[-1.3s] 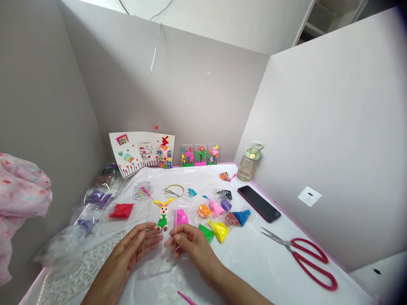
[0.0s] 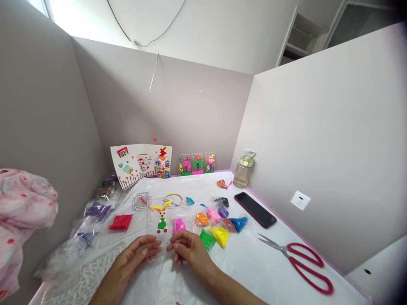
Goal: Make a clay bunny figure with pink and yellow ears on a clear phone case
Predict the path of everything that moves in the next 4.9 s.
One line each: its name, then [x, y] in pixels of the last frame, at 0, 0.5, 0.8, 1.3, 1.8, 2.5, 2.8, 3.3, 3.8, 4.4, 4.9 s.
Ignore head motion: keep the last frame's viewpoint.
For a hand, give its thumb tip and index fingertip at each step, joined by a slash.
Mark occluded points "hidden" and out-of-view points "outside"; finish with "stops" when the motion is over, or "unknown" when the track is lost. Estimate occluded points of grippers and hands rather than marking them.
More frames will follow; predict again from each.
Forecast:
clear phone case with clay bunny: [160, 234] [158, 235] [157, 241] [169, 256] [173, 260] [172, 260] [165, 284] [166, 291] [166, 292] [158, 291] [157, 290]
left hand: [149, 244]/[156, 240] [148, 244]/[152, 238] [147, 246]/[152, 242] [159, 261]/[163, 261] [162, 267]/[164, 263] [156, 252]/[159, 246] [146, 252]/[151, 238] [152, 257]/[159, 251] [153, 256]/[159, 249] [154, 248]/[151, 233] [153, 246]/[151, 234]
right hand: [170, 244]/[171, 243] [166, 253]/[166, 251] [172, 242]/[170, 235] [185, 224]/[185, 212] [185, 226]/[185, 220] [187, 224]/[181, 235] [176, 237]/[171, 251] [172, 241]/[168, 256] [173, 242]/[168, 257] [169, 247]/[164, 258] [170, 246]/[164, 257]

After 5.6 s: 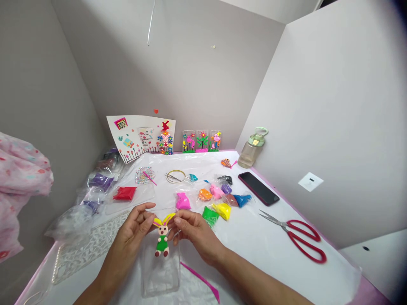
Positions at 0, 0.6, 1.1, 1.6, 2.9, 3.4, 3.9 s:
left hand: [153, 212]/[155, 205] [160, 219]/[161, 213] [164, 222]/[165, 218] [164, 220]/[165, 217] [163, 221]/[165, 216] stops
right hand: [174, 218]/[168, 226] [176, 215]/[172, 223] [170, 223]/[172, 227] [174, 219]/[172, 228] [184, 206]/[175, 217] [182, 214]/[176, 210] [182, 215]/[179, 213]

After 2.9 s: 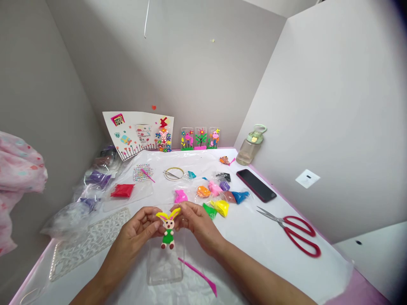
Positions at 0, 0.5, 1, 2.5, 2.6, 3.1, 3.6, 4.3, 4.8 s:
clear phone case with clay bunny: [166, 247] [165, 246] [164, 247] [165, 208] stops
left hand: [161, 218]/[163, 213] [159, 217]/[161, 211] [159, 218]/[161, 212] [154, 215]/[152, 206] [155, 216]/[152, 205] [158, 224]/[158, 210] [135, 228]/[138, 235] [146, 215]/[149, 224] [158, 224]/[156, 212]
right hand: [182, 202]/[173, 214] [180, 210]/[174, 206] [180, 212]/[177, 210] [183, 210]/[178, 199] [183, 209]/[177, 203] [180, 212]/[179, 215] [178, 207]/[189, 220] [166, 228]/[181, 239] [180, 221]/[177, 222]

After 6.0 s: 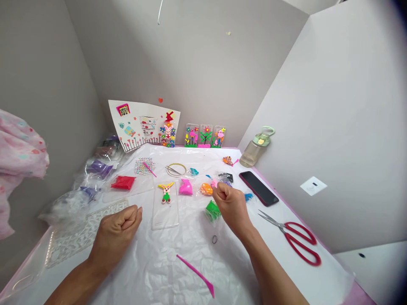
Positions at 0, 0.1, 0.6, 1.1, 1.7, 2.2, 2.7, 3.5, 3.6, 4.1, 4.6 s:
bag of green clay: [213, 211] [213, 211] [213, 211] [213, 211] [213, 211] [213, 211] [203, 217] [183, 221] [182, 221] [178, 225] [184, 214]
bag of yellow clay: [226, 208] [226, 208] [226, 208] [222, 205] [219, 204] [217, 197] [218, 200] stops
left hand: [140, 212]/[120, 225] [140, 212]/[120, 225] [141, 212]/[121, 224] [142, 212]/[121, 225] [146, 214]/[127, 225] [147, 213]/[131, 225] [150, 212]/[137, 225] [167, 226]/[171, 227] [166, 226]/[170, 227] [169, 228]/[168, 235] [161, 247]/[154, 255]
right hand: [220, 193]/[227, 200] [223, 191]/[230, 197] [223, 190]/[226, 195] [223, 206]/[220, 198] [219, 208]/[216, 196] [220, 200]/[213, 185] [206, 223]/[197, 211] [183, 230]/[180, 222] [182, 229]/[180, 221] [177, 231]/[174, 225] [182, 217]/[180, 213]

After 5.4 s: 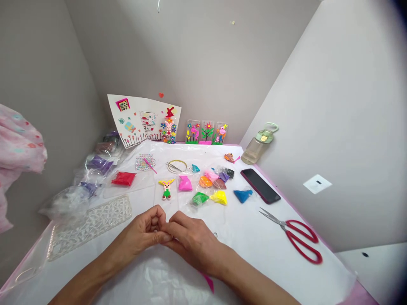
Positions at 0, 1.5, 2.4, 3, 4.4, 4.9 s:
clear embossed texture sheet: [90, 225] [158, 234] stops
left hand: [172, 231]/[161, 228] [165, 239]/[173, 218] [138, 192]/[162, 191] [149, 195]/[175, 198] [166, 227]/[169, 226] [163, 228]/[165, 231]
right hand: [162, 239]/[162, 238] [181, 208]/[174, 210] [134, 295]/[137, 234] [152, 248]/[146, 249] [165, 221]/[169, 226] [163, 231]/[169, 223]

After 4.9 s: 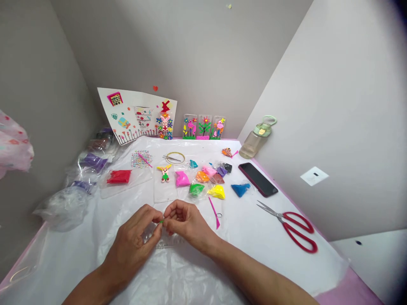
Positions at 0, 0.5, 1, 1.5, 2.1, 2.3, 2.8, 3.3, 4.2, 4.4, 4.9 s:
small piece of green clay: [162, 221] [152, 210] [151, 210] [149, 210] [149, 212] [149, 212] [149, 214] [152, 217] stops
left hand: [160, 223]/[162, 227] [152, 209]/[155, 206] [142, 202]/[141, 219] [153, 210]/[151, 209] [151, 210]/[154, 210] [153, 212]/[148, 215] [153, 213]/[152, 216] [155, 218]/[159, 218] [150, 216]/[156, 217] [150, 214]/[154, 212] [162, 224]/[164, 221]
right hand: [159, 227]/[165, 218] [162, 222]/[159, 222] [168, 207]/[168, 216] [165, 213]/[165, 217] [163, 219]/[165, 218] [163, 220]/[165, 219] [163, 218]/[165, 219] [163, 219]/[165, 219] [164, 215]/[164, 220] [165, 214]/[165, 218] [161, 220]/[167, 219]

